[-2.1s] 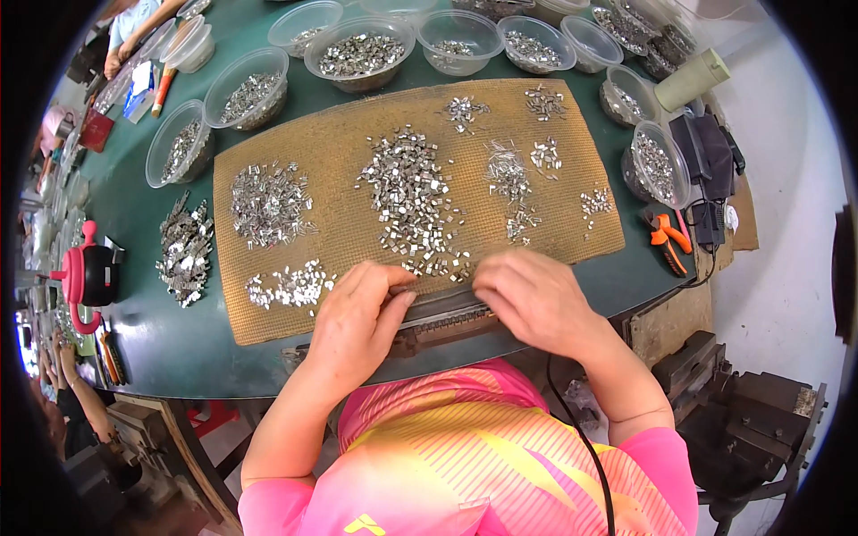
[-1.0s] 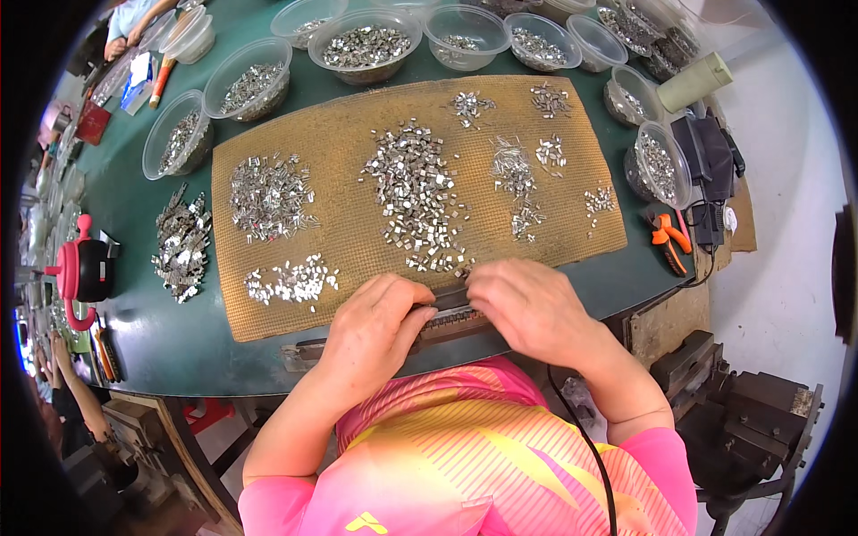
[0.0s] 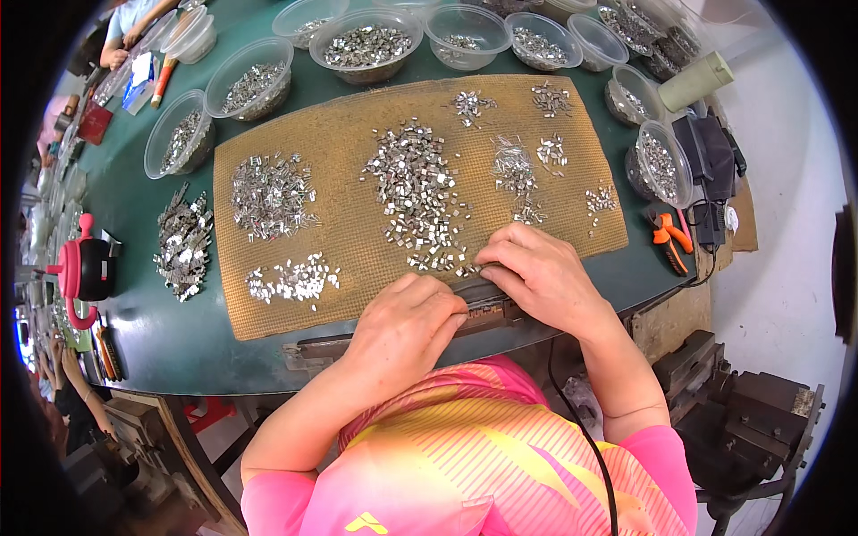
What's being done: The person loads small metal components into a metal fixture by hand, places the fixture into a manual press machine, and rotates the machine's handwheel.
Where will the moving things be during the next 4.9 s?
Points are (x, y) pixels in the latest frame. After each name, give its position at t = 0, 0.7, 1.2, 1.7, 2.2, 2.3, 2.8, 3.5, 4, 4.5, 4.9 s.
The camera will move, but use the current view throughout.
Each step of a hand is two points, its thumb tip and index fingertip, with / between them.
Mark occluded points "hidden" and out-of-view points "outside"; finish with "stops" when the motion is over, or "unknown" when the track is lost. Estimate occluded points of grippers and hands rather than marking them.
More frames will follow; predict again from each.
left hand: (457, 318)/(456, 310) (436, 276)/(437, 267) (428, 284)/(427, 274) (435, 277)/(433, 267) (400, 299)/(401, 289) (401, 304)/(402, 293) (406, 308)/(405, 298) (435, 324)/(433, 318) (414, 284)/(415, 269) (418, 276)/(416, 268) (389, 305)/(386, 292)
right hand: (488, 272)/(488, 263) (472, 316)/(476, 305) (488, 285)/(486, 273) (482, 270)/(480, 262) (486, 273)/(487, 263) (482, 272)/(486, 263) (449, 326)/(451, 314) (472, 276)/(477, 265) (475, 276)/(479, 269) (443, 328)/(444, 320) (449, 327)/(447, 316)

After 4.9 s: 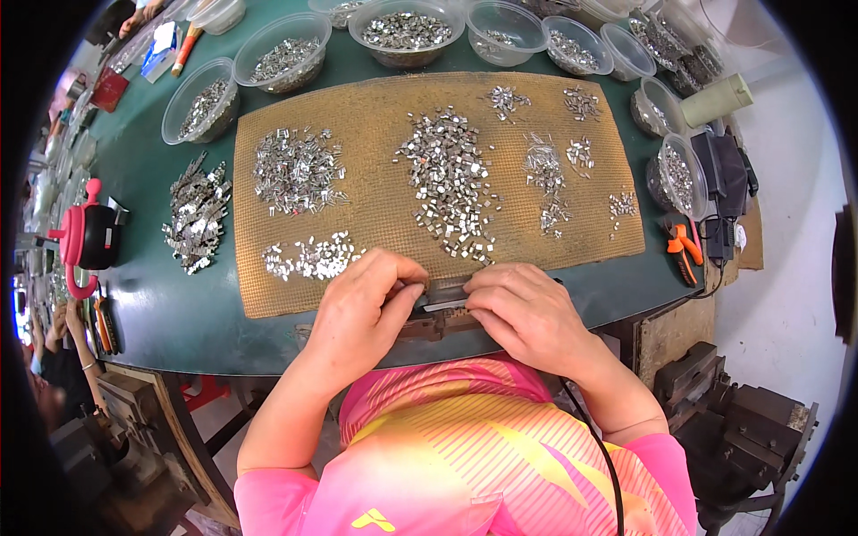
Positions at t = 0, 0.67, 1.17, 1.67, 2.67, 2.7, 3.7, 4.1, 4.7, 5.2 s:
long hinged metal fixture: (453, 318) (453, 318) (453, 318) (453, 318) (486, 312) (486, 312) (495, 308) (493, 326) (479, 320) (479, 320)
left hand: (416, 289)/(415, 275) (450, 317)/(450, 309) (445, 314)/(448, 301) (440, 313)/(442, 301) (367, 386)/(334, 368) (380, 399)/(347, 380) (456, 333)/(459, 296) (454, 353)/(461, 321) (425, 236)/(461, 196) (422, 236)/(456, 198)
right hand: (474, 315)/(474, 304) (518, 295)/(521, 284) (515, 303)/(516, 292) (522, 297)/(523, 286) (551, 291)/(551, 279) (554, 290)/(554, 277) (546, 320)/(555, 302) (535, 359)/(526, 299) (500, 215)/(477, 189) (511, 226)/(482, 205)

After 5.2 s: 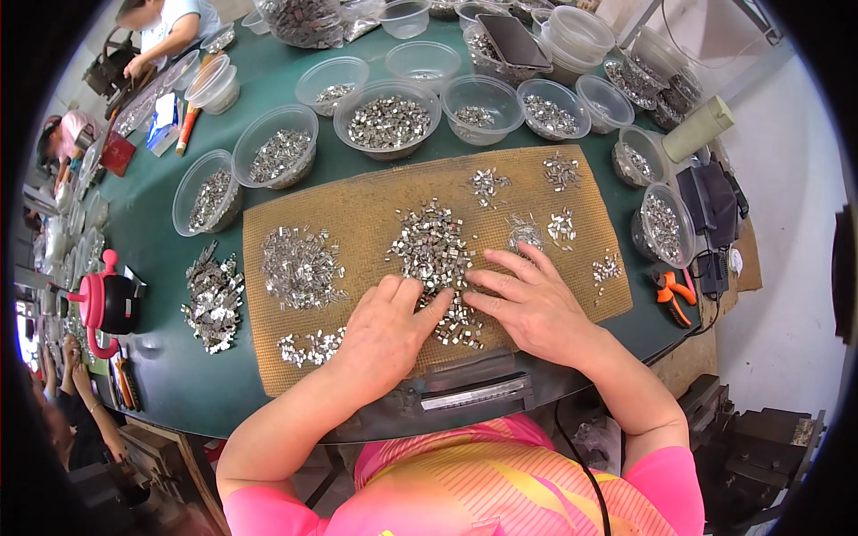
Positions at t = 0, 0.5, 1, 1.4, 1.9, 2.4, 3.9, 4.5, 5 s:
left hand: (417, 329)/(445, 293) (425, 335)/(451, 307) (452, 304)/(456, 294) (457, 297)/(456, 288) (420, 83)/(409, 81) (411, 63)/(413, 53) (335, 353)/(335, 343) (327, 320)/(329, 307) (338, 305)/(340, 299)
right hand: (497, 312)/(468, 297) (503, 319)/(479, 307) (533, 320)/(529, 302) (567, 320)/(565, 307) (562, 313)/(562, 302) (570, 309)/(573, 297) (504, 203)/(508, 199) (538, 312)/(538, 307) (551, 339)/(550, 330)

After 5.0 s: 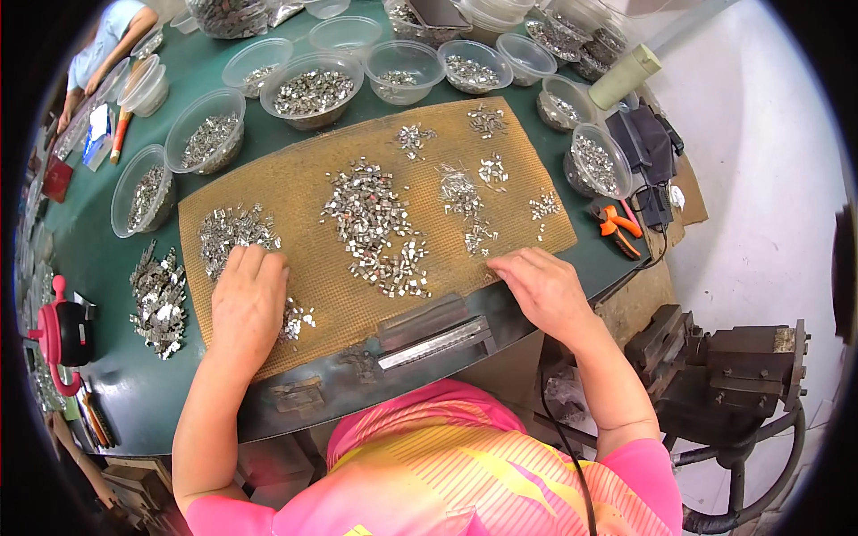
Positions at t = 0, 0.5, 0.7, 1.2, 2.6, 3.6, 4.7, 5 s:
left hand: (279, 275)/(279, 267) (305, 324)/(301, 314) (319, 336)/(313, 328) (340, 343)/(334, 333) (405, 367)/(401, 359) (407, 367)/(410, 353) (409, 370)/(409, 357) (407, 376)/(407, 359)
right hand: (500, 277)/(497, 267) (491, 293)/(493, 285) (479, 329)/(482, 321) (471, 335)/(476, 327) (504, 243)/(505, 239) (474, 348)/(469, 333) (473, 343)/(469, 336) (488, 310)/(486, 298)

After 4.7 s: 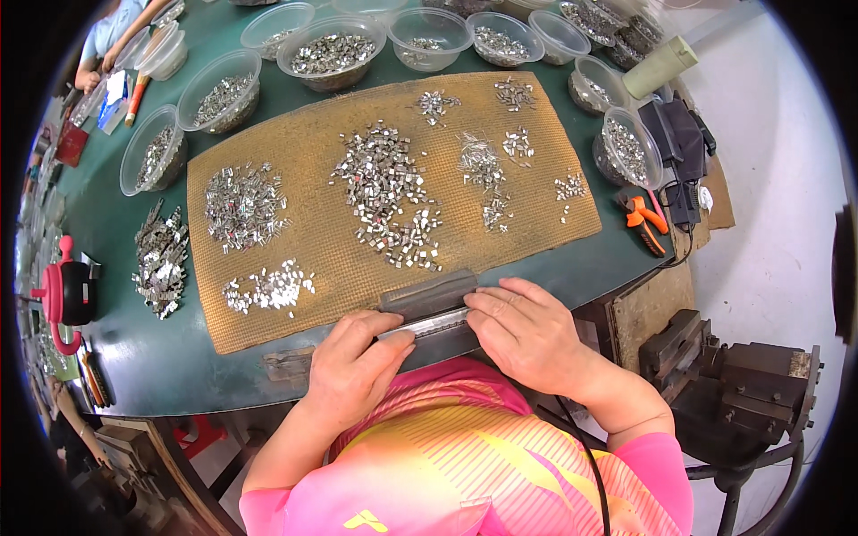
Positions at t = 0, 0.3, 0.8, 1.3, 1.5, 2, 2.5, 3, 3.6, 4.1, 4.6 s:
left hand: (407, 348)/(407, 333) (404, 354)/(404, 335) (359, 335)/(358, 316) (278, 232)/(270, 225) (282, 229)/(274, 224) (296, 275)/(285, 273) (338, 314)/(334, 302) (351, 323)/(345, 313) (407, 343)/(405, 333) (407, 342)/(409, 331) (296, 262)/(292, 244)
right hand: (479, 324)/(475, 316) (498, 290)/(497, 276) (504, 234)/(506, 227) (520, 240)/(521, 233) (518, 242)/(526, 236) (509, 274)/(513, 266) (464, 322)/(464, 313) (501, 277)/(499, 262) (505, 234)/(511, 230) (513, 246)/(515, 237) (504, 278)/(504, 271)

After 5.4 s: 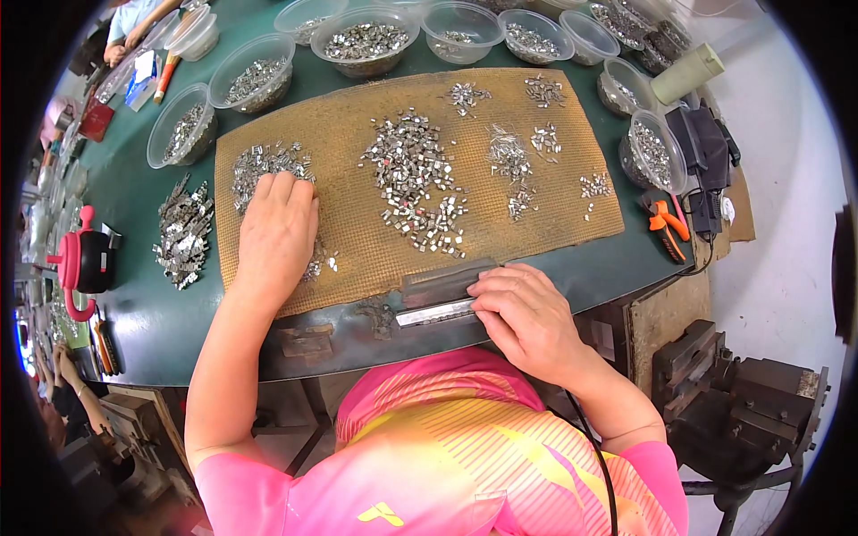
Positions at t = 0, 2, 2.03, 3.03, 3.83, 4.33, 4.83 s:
left hand: (310, 203)/(305, 197) (302, 239)/(304, 224) (304, 240)/(306, 224) (278, 223)/(276, 202) (365, 300)/(362, 290) (402, 312)/(402, 304) (435, 321)/(433, 311)
right hand: (481, 314)/(480, 304) (345, 215)/(323, 195) (349, 216)/(326, 197) (364, 212)/(360, 204) (475, 313)/(474, 302) (471, 314)/(468, 303) (478, 325)/(466, 304)

